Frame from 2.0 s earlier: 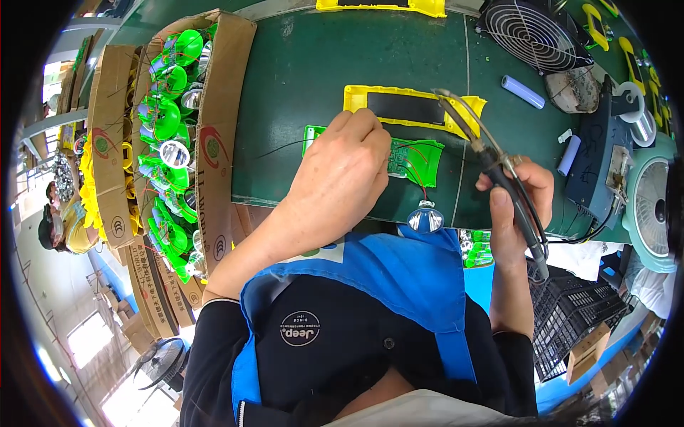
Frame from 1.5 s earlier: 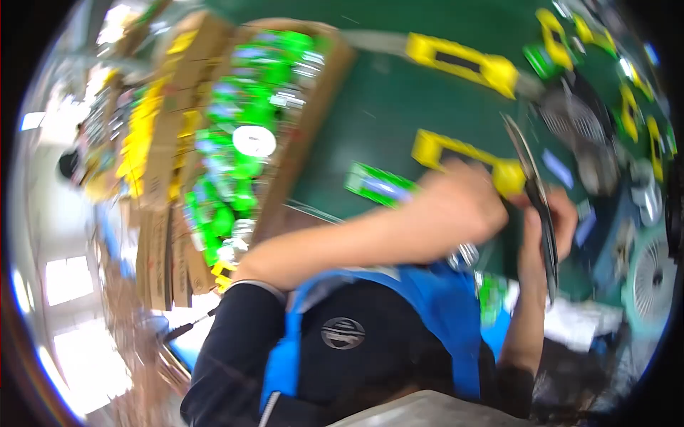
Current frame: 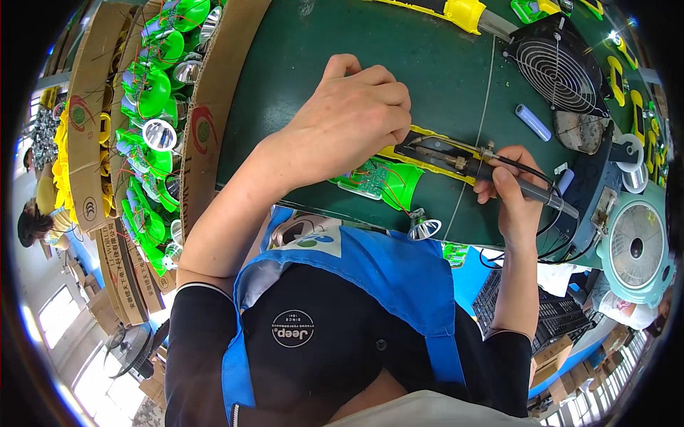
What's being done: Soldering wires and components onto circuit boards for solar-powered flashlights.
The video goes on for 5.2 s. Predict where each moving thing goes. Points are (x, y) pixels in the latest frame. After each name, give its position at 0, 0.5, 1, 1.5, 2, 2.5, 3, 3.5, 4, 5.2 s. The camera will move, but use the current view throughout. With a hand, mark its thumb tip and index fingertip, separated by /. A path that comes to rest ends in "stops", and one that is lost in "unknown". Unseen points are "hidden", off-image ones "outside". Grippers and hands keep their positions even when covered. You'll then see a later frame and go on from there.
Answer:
soldering iron with solder feed tube: (494, 175) (492, 179) (487, 179) (491, 186) (497, 177) (506, 178) (482, 156) (517, 187) (508, 185) (506, 182)
yellow flashlight shell with solar panel: (430, 153) (428, 153) (428, 153) (434, 153) (435, 152) (446, 155) (413, 148) (406, 146) (405, 148) (422, 148)
left hand: (391, 132)/(386, 134) (389, 134)/(387, 135) (387, 134)/(385, 135) (386, 133)/(385, 135) (385, 132)/(382, 134) (396, 156)/(397, 154) (423, 175)/(428, 169) (414, 160)/(415, 157) (409, 163)/(414, 159) (402, 170)/(399, 164)
right hand: (495, 168)/(492, 162) (491, 172)/(489, 163) (485, 173)/(486, 165) (494, 182)/(495, 171) (510, 185)/(506, 167) (511, 187)/(513, 169) (495, 168)/(492, 144) (523, 181)/(516, 171) (507, 179)/(507, 170) (510, 200)/(515, 170)

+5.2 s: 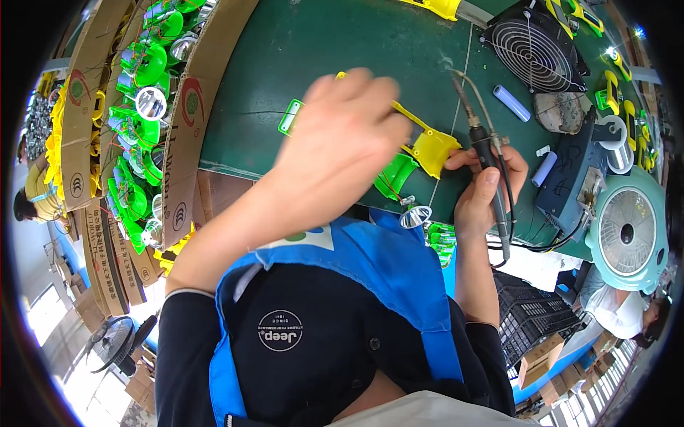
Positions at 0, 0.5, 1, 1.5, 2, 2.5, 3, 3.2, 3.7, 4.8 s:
soldering iron with solder feed tube: (485, 156) (484, 172) (461, 179) (458, 185) (475, 185) (457, 190) (473, 186) (467, 189) (475, 140) (467, 222)
yellow flashlight shell with solar panel: (401, 123) (388, 117) (388, 117) (388, 117) (388, 117) (388, 117) (388, 117) (388, 117) (377, 100) (390, 99)
green flashlight shell with circuit board, battery and reflector: (351, 147) (354, 158) (361, 161) (364, 162) (364, 162) (364, 162) (364, 162) (364, 162) (371, 154) (373, 145)
left hand: (380, 142)/(377, 136) (330, 153)/(345, 142) (348, 160)/(349, 160) (350, 158)/(350, 158) (348, 160)/(348, 159) (350, 160)/(350, 159) (350, 159)/(350, 160) (349, 161)/(349, 160) (365, 169)/(369, 156) (378, 150)/(377, 152)
right hand: (490, 170)/(495, 147) (503, 187)/(493, 159) (467, 172)/(460, 163) (458, 182)/(458, 170) (488, 185)/(481, 168) (458, 186)/(458, 172) (485, 190)/(476, 172) (477, 190)/(473, 175) (496, 157)/(486, 135) (469, 222)/(481, 214)

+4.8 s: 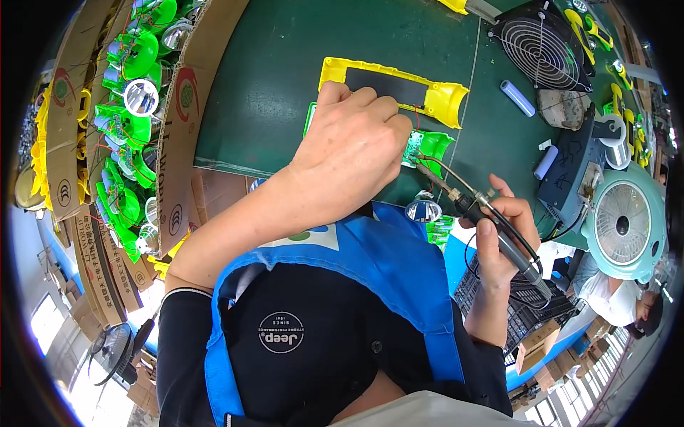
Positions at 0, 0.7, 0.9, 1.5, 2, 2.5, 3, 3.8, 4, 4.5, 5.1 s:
soldering iron with solder feed tube: (479, 217) (513, 176) (516, 186) (518, 187) (512, 186) (508, 166) (455, 82) (541, 185) (526, 195) (488, 190) (482, 193)
yellow flashlight shell with solar panel: (391, 89) (391, 89) (403, 94) (382, 128) outside outside stops
green flashlight shell with circuit board, battery and reflector: (385, 139) (389, 139) (389, 139) (395, 151) outside outside stops
yellow flashlight shell with solar panel: (453, 4) (453, 4) (453, 4) (453, 4) (453, 4) (403, 85) (406, 44) stops
green flashlight shell with circuit board, battery and reflector: hidden hidden hidden hidden hidden hidden (154, 43) (257, 72) (397, 122) (374, 135) (374, 135)
left hand: (389, 144)/(388, 146) (380, 80)/(388, 54) (363, 86)/(376, 65) (327, 140)/(347, 119) outside (391, 137)/(414, 62) (130, 67)/(142, 28) (203, 115)/(202, 59) (355, 136)/(384, 99) (397, 112)/(402, 101) (389, 125)/(396, 119)
right hand: (481, 217)/(490, 208) (533, 193)/(521, 173) (534, 203)/(522, 181) (538, 206)/(526, 186) (531, 201)/(519, 184) (515, 185)/(515, 157) (446, 74)/(455, 60) (549, 211)/(547, 185) (543, 218)/(533, 197) (501, 191)/(496, 180) (487, 185)/(487, 179)

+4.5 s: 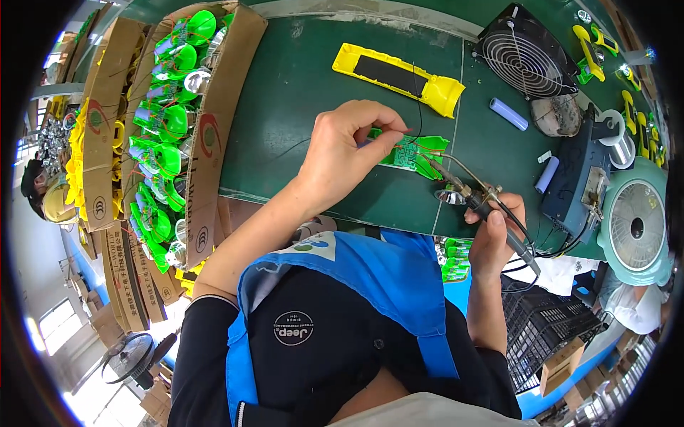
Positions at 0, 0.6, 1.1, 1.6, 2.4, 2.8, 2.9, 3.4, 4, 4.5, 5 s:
soldering iron with solder feed tube: (483, 209) (477, 212) (473, 210) (499, 191) (456, 106) (482, 168) (480, 167) (466, 172) (473, 178) (485, 172) (479, 169)
yellow flashlight shell with solar panel: (397, 77) (397, 77) (397, 77) (397, 77) (391, 69) (430, 146) (427, 147) (419, 151) (425, 150) stops
left hand: (389, 143)/(393, 132) (383, 156)/(386, 150) (384, 158)/(385, 152) (384, 154)/(385, 150) (404, 104)/(409, 98) (377, 101)/(380, 95) (375, 110)/(379, 105) (386, 128)/(386, 117) (397, 110)/(397, 108) (380, 131)/(378, 129) (384, 129)/(378, 131)
right hand: (495, 208)/(492, 198) (480, 203)/(482, 198) (474, 208)/(480, 199) (502, 206)/(510, 185) (435, 97)/(449, 74) (466, 170)/(485, 150) (462, 172)/(482, 152) (445, 180)/(470, 157) (451, 186)/(478, 164) (482, 159)/(478, 155) (474, 158)/(472, 154)

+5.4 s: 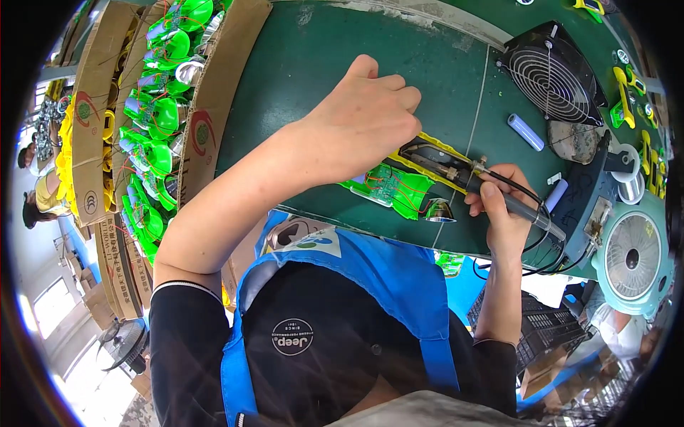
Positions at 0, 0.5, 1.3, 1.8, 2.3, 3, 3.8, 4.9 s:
soldering iron with solder feed tube: (487, 189) (498, 187) (526, 181) (517, 193) (512, 203) (525, 223) (497, 198) (479, 214)
yellow flashlight shell with solar panel: (433, 161) (438, 162) (452, 168) (415, 152) (414, 152) (414, 152) (419, 147) (414, 144)
left hand: (392, 134)/(386, 137) (393, 132)/(387, 135) (404, 190)/(412, 186) (414, 169)/(421, 164) (416, 167)/(416, 163) (409, 168)/(420, 161) (423, 165)/(424, 160) (373, 185)/(370, 186)
right hand: (484, 181)/(484, 175) (513, 197)/(508, 182) (529, 193)/(536, 175) (530, 204)/(522, 182) (510, 196)/(507, 188) (533, 229)/(530, 206) (497, 220)/(508, 192) (482, 208)/(477, 195)

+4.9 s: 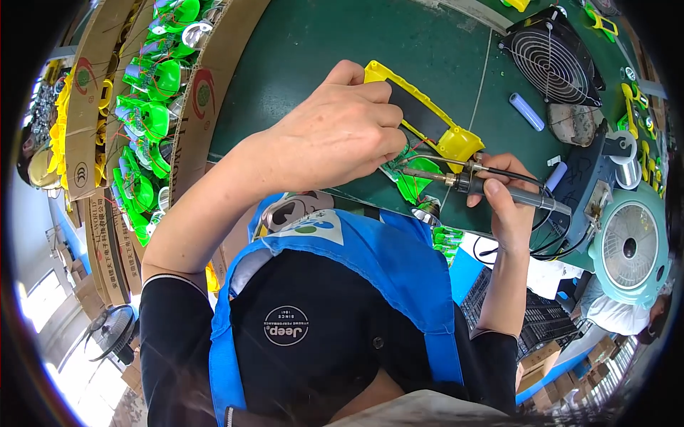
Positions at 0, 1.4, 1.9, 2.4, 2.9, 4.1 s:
soldering iron with solder feed tube: (483, 187) (517, 194) (513, 190) (515, 182) hidden hidden
yellow flashlight shell with solar panel: (420, 112) (421, 119) outside outside stops
green flashlight shell with circuit board, battery and reflector: (385, 162) (384, 149) outside outside stops
left hand: (377, 153)/(375, 152) (383, 109)/(394, 86) outside outside (67, 154)/(52, 112) unknown
right hand: (487, 180)/(480, 170) (535, 209)/(529, 192) (531, 202)/(524, 184) (532, 197)/(527, 173) (544, 188)/(540, 166) (522, 170)/(530, 158)

